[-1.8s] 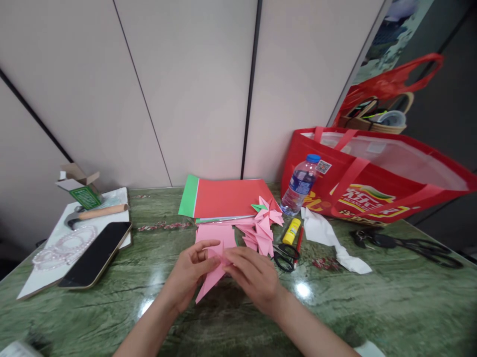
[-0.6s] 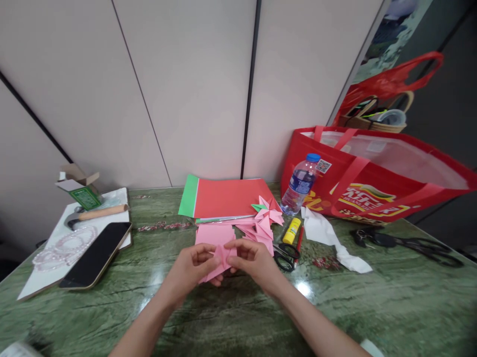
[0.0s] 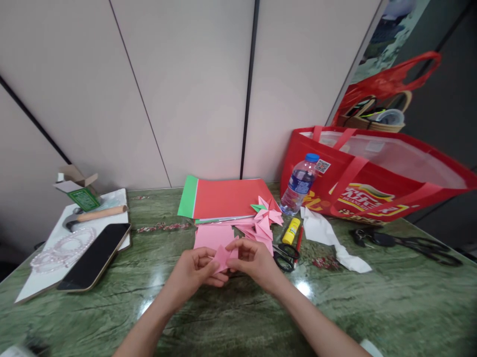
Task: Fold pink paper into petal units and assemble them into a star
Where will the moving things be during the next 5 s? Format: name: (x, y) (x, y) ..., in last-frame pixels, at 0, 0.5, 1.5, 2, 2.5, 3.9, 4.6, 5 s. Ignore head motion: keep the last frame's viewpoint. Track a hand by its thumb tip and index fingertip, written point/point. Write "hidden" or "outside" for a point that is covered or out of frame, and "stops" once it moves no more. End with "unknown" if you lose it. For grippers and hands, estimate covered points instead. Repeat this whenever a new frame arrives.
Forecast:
pink folded paper petal unit: (223, 259) (227, 253) (223, 269) (225, 255) (225, 253) (228, 246) (249, 228) (261, 225)
left hand: (228, 263)/(224, 261) (222, 260)/(222, 266) (224, 259)/(220, 272) (227, 267)/(221, 271) (226, 262)/(224, 265) (223, 260)/(219, 248) (212, 270)/(219, 252) (210, 263)/(218, 264)
right hand: (227, 265)/(227, 251) (225, 263)/(226, 239) (221, 277)/(222, 271) (224, 263)/(227, 254) (225, 259)/(228, 257) (230, 249)/(235, 240) (256, 226)/(255, 218) (269, 223)/(267, 216)

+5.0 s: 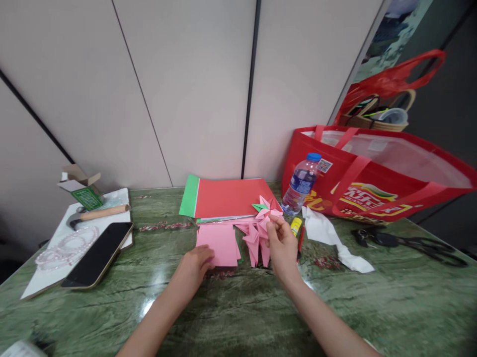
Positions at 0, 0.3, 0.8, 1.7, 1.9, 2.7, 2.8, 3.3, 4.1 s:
pink square paper sheet: (218, 244) (217, 241) (216, 239) (223, 245) (222, 243) (226, 247) (223, 245) (226, 235) (227, 240)
left hand: (211, 262)/(219, 264) (209, 258)/(218, 261) (208, 247)/(212, 249) (225, 264)/(220, 232) (223, 257)/(200, 216) (218, 251)/(220, 241) (217, 248)/(219, 237) (217, 249)/(211, 227) (215, 245)/(214, 238)
right hand: (271, 223)/(269, 216) (253, 232)/(250, 229) (230, 260)/(233, 228) (229, 262)/(228, 245) (230, 256)/(228, 247) (225, 259)/(223, 253) (225, 258)/(225, 246) (231, 252)/(233, 233) (231, 253)/(230, 240)

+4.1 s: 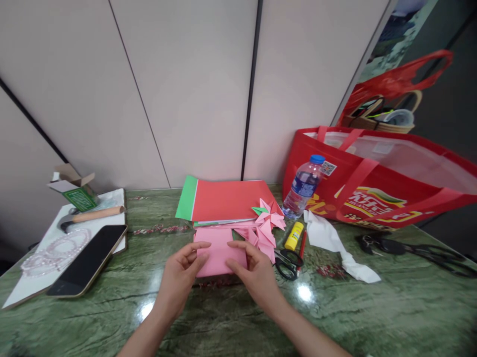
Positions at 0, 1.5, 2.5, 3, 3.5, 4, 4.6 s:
pink square paper sheet: (221, 259) (220, 261) (220, 261) (220, 260) (219, 261) (220, 265) (223, 281)
left hand: (211, 253)/(211, 245) (210, 252)/(209, 247) (210, 252)/(210, 247) (207, 251)/(208, 249) (206, 251)/(209, 250) (209, 252)/(210, 255) (216, 262)/(219, 264)
right hand: (228, 261)/(228, 246) (228, 262)/(228, 246) (227, 263)/(230, 242) (232, 252)/(232, 245) (234, 249)/(234, 253) (229, 255)/(228, 259) (222, 268)/(223, 274)

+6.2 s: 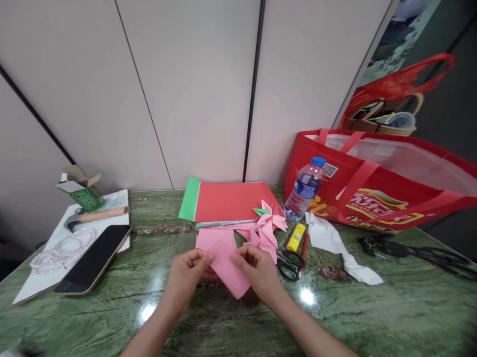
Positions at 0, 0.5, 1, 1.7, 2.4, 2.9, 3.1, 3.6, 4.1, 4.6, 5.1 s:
left hand: (218, 254)/(215, 264) (216, 253)/(215, 266) (223, 257)/(221, 272) (228, 261)/(224, 279) (231, 267)/(228, 282) (232, 271)/(225, 284) (232, 270)/(224, 283) (236, 277)/(233, 289) (230, 272)/(226, 282) (228, 272)/(223, 280) (233, 273)/(227, 282)
right hand: (232, 255)/(234, 261) (232, 256)/(233, 262) (232, 254)/(234, 261) (231, 255)/(233, 263) (232, 254)/(234, 260) (232, 254)/(234, 258) (232, 254)/(234, 259) (231, 255)/(233, 260) (225, 265)/(229, 263) (224, 276)/(229, 269) (227, 265)/(233, 262)

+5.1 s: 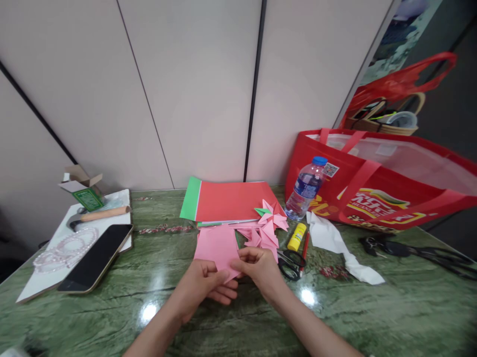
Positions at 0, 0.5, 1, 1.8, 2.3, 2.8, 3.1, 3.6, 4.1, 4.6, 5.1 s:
pink square paper sheet: (227, 261) (229, 250) (221, 244) (223, 275) (220, 274) (217, 262) (223, 275) (221, 270) (218, 265) (221, 263) (220, 261)
left hand: (235, 272)/(228, 281) (232, 263)/(228, 277) (216, 251)/(216, 265) (219, 274)/(222, 291) (215, 265)/(219, 278) (206, 252)/(208, 260) (219, 265)/(225, 269) (205, 256)/(209, 261) (196, 248)/(198, 252) (212, 251)/(218, 243) (217, 253)/(220, 239)
right hand: (229, 265)/(234, 261) (228, 263)/(234, 259) (229, 260)/(238, 243) (231, 269)/(226, 271) (237, 264)/(232, 268) (239, 255)/(236, 255) (227, 268)/(226, 271) (229, 262)/(228, 267) (232, 257)/(231, 261) (235, 256)/(229, 249) (224, 274)/(222, 261)

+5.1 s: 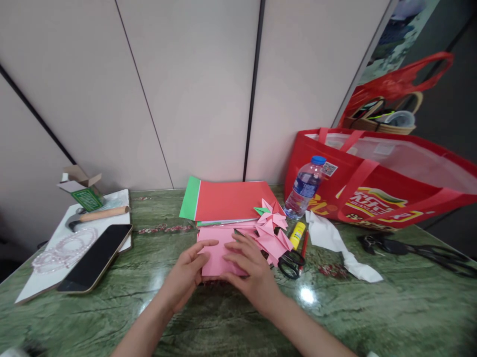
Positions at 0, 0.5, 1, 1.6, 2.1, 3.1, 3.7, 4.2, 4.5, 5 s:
pink square paper sheet: (219, 260) (218, 261) (220, 261) (221, 262) (221, 268) (221, 271) stops
left hand: (216, 253)/(219, 238) (213, 247)/(221, 239) (221, 264)/(222, 243) (218, 256)/(220, 246) (221, 260)/(224, 256) (221, 261)/(220, 258) (222, 262)/(222, 260) (222, 263)/(220, 260) stops
right hand: (224, 273)/(222, 260) (223, 273)/(220, 263) (232, 259)/(225, 260) (228, 266)/(227, 246) (223, 270)/(227, 249) (225, 267)/(228, 265) (225, 265)/(227, 270) stops

